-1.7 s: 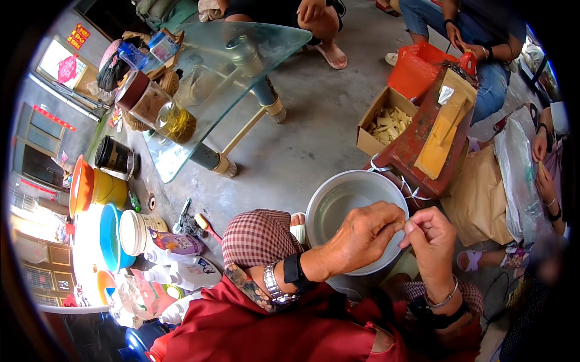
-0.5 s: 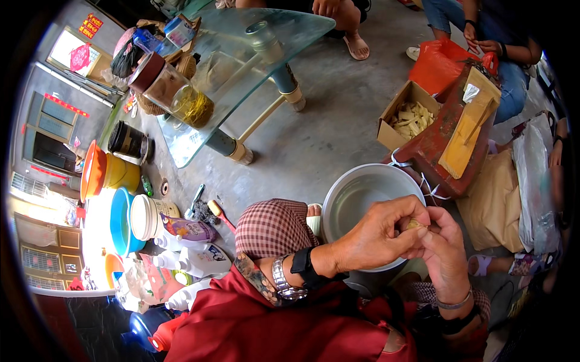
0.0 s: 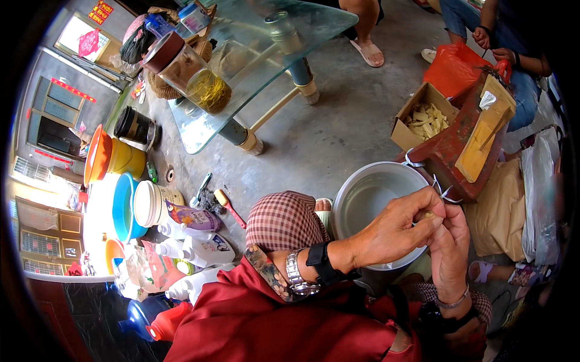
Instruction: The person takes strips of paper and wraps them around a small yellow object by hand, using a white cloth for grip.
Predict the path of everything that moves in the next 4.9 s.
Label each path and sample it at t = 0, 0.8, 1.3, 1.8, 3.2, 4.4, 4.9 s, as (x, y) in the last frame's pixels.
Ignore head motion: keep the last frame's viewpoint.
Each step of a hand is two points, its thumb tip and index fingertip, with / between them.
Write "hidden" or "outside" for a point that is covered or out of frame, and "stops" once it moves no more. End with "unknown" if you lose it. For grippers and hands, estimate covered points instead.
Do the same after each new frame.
pale yellow paper strip: (428, 216) (430, 214) (441, 216) (439, 218) (429, 218) (428, 214) (423, 211)
white cloth: hidden hidden (398, 253) (402, 256) (383, 260) (381, 260) hidden
left hand: (437, 219)/(437, 218) (442, 221)/(444, 216) (437, 224)/(447, 207) (438, 221)/(446, 211) (432, 219)/(441, 213) (429, 215)/(426, 215) (417, 210)/(421, 207)
right hand: (439, 220)/(438, 210) (440, 218)/(439, 214) (448, 220)/(441, 209) (446, 222)/(441, 209) (427, 226)/(430, 222) (428, 221)/(432, 214) (422, 233)/(426, 218)

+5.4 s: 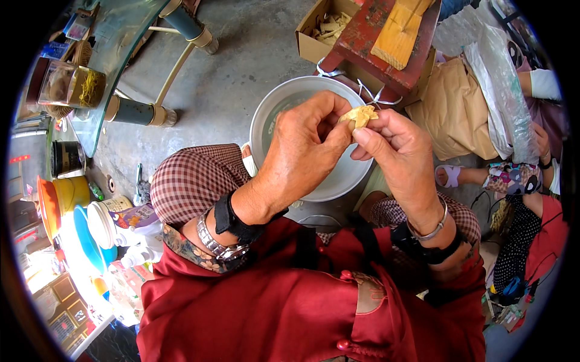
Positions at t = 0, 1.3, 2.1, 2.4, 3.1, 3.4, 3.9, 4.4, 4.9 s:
pale yellow paper strip: (360, 116) (361, 107) (363, 102) (366, 108) (364, 110) (361, 109) (362, 115) (355, 118) (353, 103)
white cloth: hidden (312, 189) (298, 186) (296, 190) (302, 190) (305, 188) (305, 196) hidden hidden
left hand: (351, 123)/(345, 123) (345, 100)/(358, 112) (344, 95)/(355, 110) (348, 102)/(359, 120) (351, 104)/(359, 123) (353, 107)/(365, 123) (366, 126)/(382, 122) (365, 137)/(373, 116) (327, 146)/(332, 125)
right hand: (357, 130)/(356, 127) (369, 120)/(365, 127) (371, 117)/(367, 100) (372, 123)/(368, 106) (369, 126)/(367, 111) (365, 119)/(367, 113) (372, 121)/(371, 117) (375, 134)/(364, 121) (331, 220)/(323, 216)

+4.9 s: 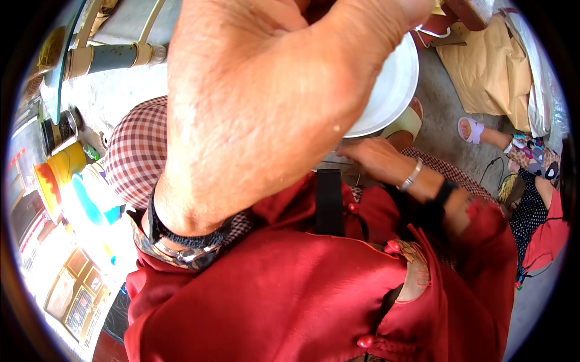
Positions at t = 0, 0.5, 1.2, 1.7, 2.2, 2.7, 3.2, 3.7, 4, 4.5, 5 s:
pale yellow paper strip: (437, 8) outside outside outside outside outside hidden hidden hidden hidden hidden
white cloth: hidden hidden hidden (253, 150) (280, 109) (321, 110) (426, 173) (440, 95) (407, 82) hidden hidden
left hand: (396, 62)/(391, 35) (261, 3)/(272, 2) outside outside outside outside unknown
right hand: (351, 160)/(342, 155) (320, 162)/(318, 153) (313, 170)/(314, 164) (293, 169)/(294, 162) (425, 77)/(424, 77) (504, 46)/(502, 42) unknown

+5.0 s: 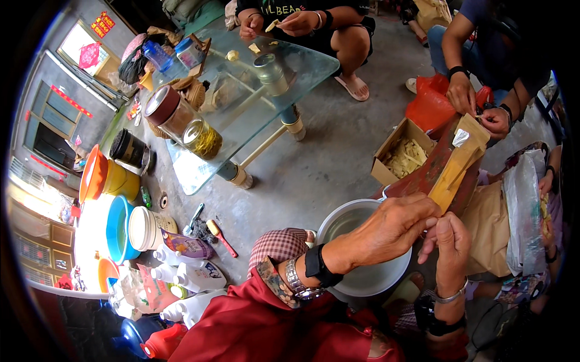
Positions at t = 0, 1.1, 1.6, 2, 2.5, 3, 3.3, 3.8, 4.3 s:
pale yellow paper strip: hidden hidden hidden (433, 214) (437, 207) (436, 211) (438, 213) (446, 221) (449, 222)
white cloth: hidden hidden hidden hidden (387, 263) (389, 265) (393, 268) (401, 271) (395, 271)
left hand: (430, 222)/(436, 217) (425, 234)/(436, 225) (425, 219)/(429, 220) (423, 209)/(425, 214) (426, 212)/(433, 201) (426, 216)/(429, 209) (427, 218)/(431, 212) (416, 205)/(420, 206) (415, 206)/(426, 228)
right hand: (443, 217)/(432, 236) (450, 219)/(438, 244) (443, 217)/(432, 236) (420, 226)/(425, 214) (437, 222)/(436, 220) (444, 220)/(431, 218) (449, 218)/(432, 211) (455, 220)/(439, 224) (447, 224)/(437, 221)

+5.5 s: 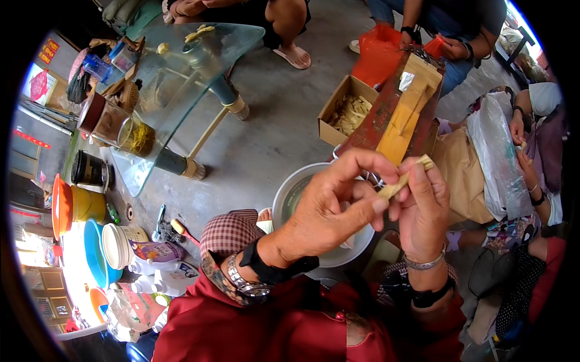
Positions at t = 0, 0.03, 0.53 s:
pale yellow paper strip: (404, 177) (402, 177) (390, 190)
white cloth: (348, 242) (345, 241) (329, 248)
left hand: (388, 203)/(390, 170) (386, 202)/(387, 170) (380, 194)/(384, 194)

